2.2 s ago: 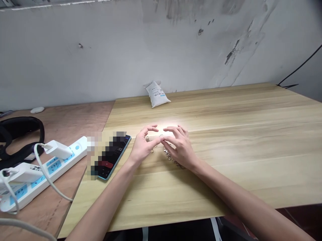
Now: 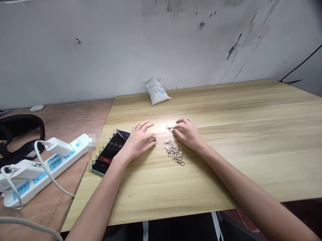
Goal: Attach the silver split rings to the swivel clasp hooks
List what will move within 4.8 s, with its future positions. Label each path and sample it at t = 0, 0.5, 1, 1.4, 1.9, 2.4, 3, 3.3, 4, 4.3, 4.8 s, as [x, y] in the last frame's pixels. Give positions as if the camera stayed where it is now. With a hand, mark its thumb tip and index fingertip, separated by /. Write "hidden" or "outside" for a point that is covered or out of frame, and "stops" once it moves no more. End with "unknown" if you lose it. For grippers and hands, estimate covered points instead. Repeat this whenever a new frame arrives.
silver swivel clasp hook: hidden hidden [167, 143] [166, 140] [164, 137] [164, 137] [165, 138] [166, 136] [167, 140] [166, 139] [164, 137]
left hand: [155, 141]/[155, 141] [157, 142]/[157, 142] [159, 142]/[157, 144] [158, 139]/[158, 142] [162, 139]/[163, 140] [163, 137]/[165, 135] [162, 137]/[163, 137] [161, 138]/[161, 139] [159, 138]/[159, 139] [159, 136]/[159, 135] [157, 137]/[158, 138]
right hand: [174, 129]/[173, 131] [169, 143]/[168, 144] [169, 143]/[170, 145] [168, 139]/[169, 141] [164, 139]/[161, 139] [164, 137]/[162, 139] [165, 137]/[162, 138] [167, 134]/[165, 133] [168, 140]/[168, 142] [168, 138]/[168, 140] [168, 136]/[168, 137]

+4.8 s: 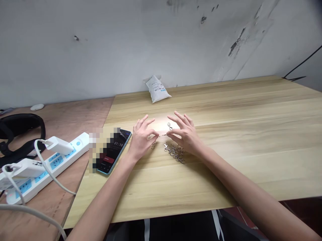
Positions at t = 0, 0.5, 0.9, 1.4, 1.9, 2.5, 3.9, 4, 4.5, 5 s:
left hand: [157, 135]/[158, 137] [159, 135]/[159, 137] [160, 137]/[161, 139] [162, 135]/[162, 135] [164, 136]/[165, 135] [166, 140]/[168, 138] [161, 137]/[162, 137] [161, 137]/[161, 139] [159, 136]/[160, 137] [159, 138]/[159, 141]

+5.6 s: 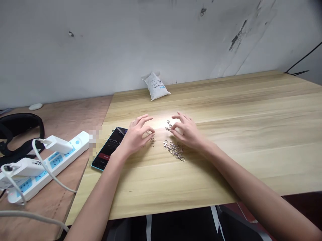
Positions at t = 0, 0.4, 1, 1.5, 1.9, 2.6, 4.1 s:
silver swivel clasp hook: [166, 144] [163, 142] [163, 141] [164, 137] [164, 137] [164, 137] [164, 133]
left hand: [154, 134]/[154, 135] [155, 139]/[155, 142] [156, 136]/[160, 134] [157, 137]/[159, 137] [157, 137]/[159, 137] [157, 136]/[159, 137] [162, 133]/[163, 133]
right hand: [171, 131]/[172, 133] [166, 143]/[163, 143] [164, 139]/[166, 142] [166, 137]/[165, 140] [167, 137]/[162, 136] [167, 136]/[162, 136] [162, 134]/[162, 133]

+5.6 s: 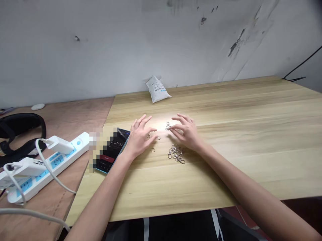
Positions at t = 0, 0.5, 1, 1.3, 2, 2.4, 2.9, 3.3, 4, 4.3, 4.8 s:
silver swivel clasp hook: hidden hidden [169, 149] [171, 146] [169, 142] [166, 140] [165, 137] [165, 138] [165, 135] stops
left hand: [157, 136]/[157, 132] [160, 138]/[159, 141] [158, 136]/[159, 138] [158, 136]/[159, 139] [161, 140]/[158, 142] [162, 139]/[161, 140] [162, 138]/[161, 137] [160, 137]/[160, 137] [161, 138]/[160, 139] [161, 138]/[160, 139] [160, 134]/[159, 135]
right hand: [171, 130]/[169, 131] [168, 154]/[170, 151] [167, 149]/[169, 151] [171, 145]/[172, 145] [170, 141]/[173, 147] [167, 139]/[168, 142] [166, 138]/[167, 140] [167, 139]/[167, 140] [169, 134]/[167, 136] [169, 135]/[167, 138] [169, 135]/[166, 139]

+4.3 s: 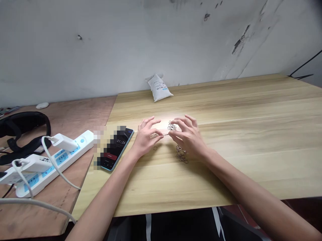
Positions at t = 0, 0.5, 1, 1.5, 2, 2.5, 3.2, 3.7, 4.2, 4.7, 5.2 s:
silver swivel clasp hook: [167, 135] [166, 133] [167, 130] [166, 134] [166, 134] [166, 134] [167, 133] [166, 136] [174, 129] hidden hidden
silver split ring: [164, 135] [163, 132] [165, 130] [163, 135] [162, 135] [163, 135] [165, 134] [164, 136] [171, 130] hidden hidden
left hand: [163, 136]/[162, 137] [162, 132]/[162, 133] [163, 132]/[163, 133] [163, 135]/[163, 130] [162, 135]/[163, 133] [162, 135]/[160, 136] [163, 136]/[164, 136] [163, 136]/[163, 138] [153, 134]/[153, 131] [155, 134]/[155, 135] [159, 133]/[160, 135]
right hand: [172, 134]/[170, 136] [171, 134]/[168, 138] [170, 131]/[170, 133] [169, 133]/[169, 136] [169, 134]/[169, 136] [169, 134]/[169, 136] [171, 132]/[170, 134] [168, 136]/[168, 139] [176, 127]/[172, 124] [177, 150]/[181, 150] [175, 149]/[181, 150]

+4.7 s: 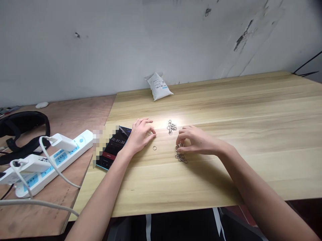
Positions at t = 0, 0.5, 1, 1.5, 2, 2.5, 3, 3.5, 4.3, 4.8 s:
silver swivel clasp hook: [178, 147] [174, 147] [171, 145] [168, 132] [166, 134] [164, 134] [165, 134] [163, 135] [167, 132] [166, 134]
silver split ring: [155, 135] [159, 133] [160, 132] [160, 132] [161, 134] [161, 135] [161, 135] [160, 135] [164, 131] [164, 134]
left hand: [155, 134]/[154, 134] [158, 133]/[160, 134] [160, 132]/[159, 133] [160, 133]/[160, 134] [160, 136]/[159, 137] [160, 136]/[160, 137] [160, 136]/[160, 137] [159, 135]/[159, 137] [161, 134]/[165, 132] [162, 136]/[165, 138]
right hand: [177, 150]/[181, 149] [175, 148]/[181, 149] [176, 143]/[178, 147] [173, 132]/[173, 134] [171, 133]/[170, 134] [169, 133]/[169, 134] [170, 132]/[169, 135] [169, 133]/[168, 136] [169, 132]/[168, 134] [168, 136]/[166, 137]

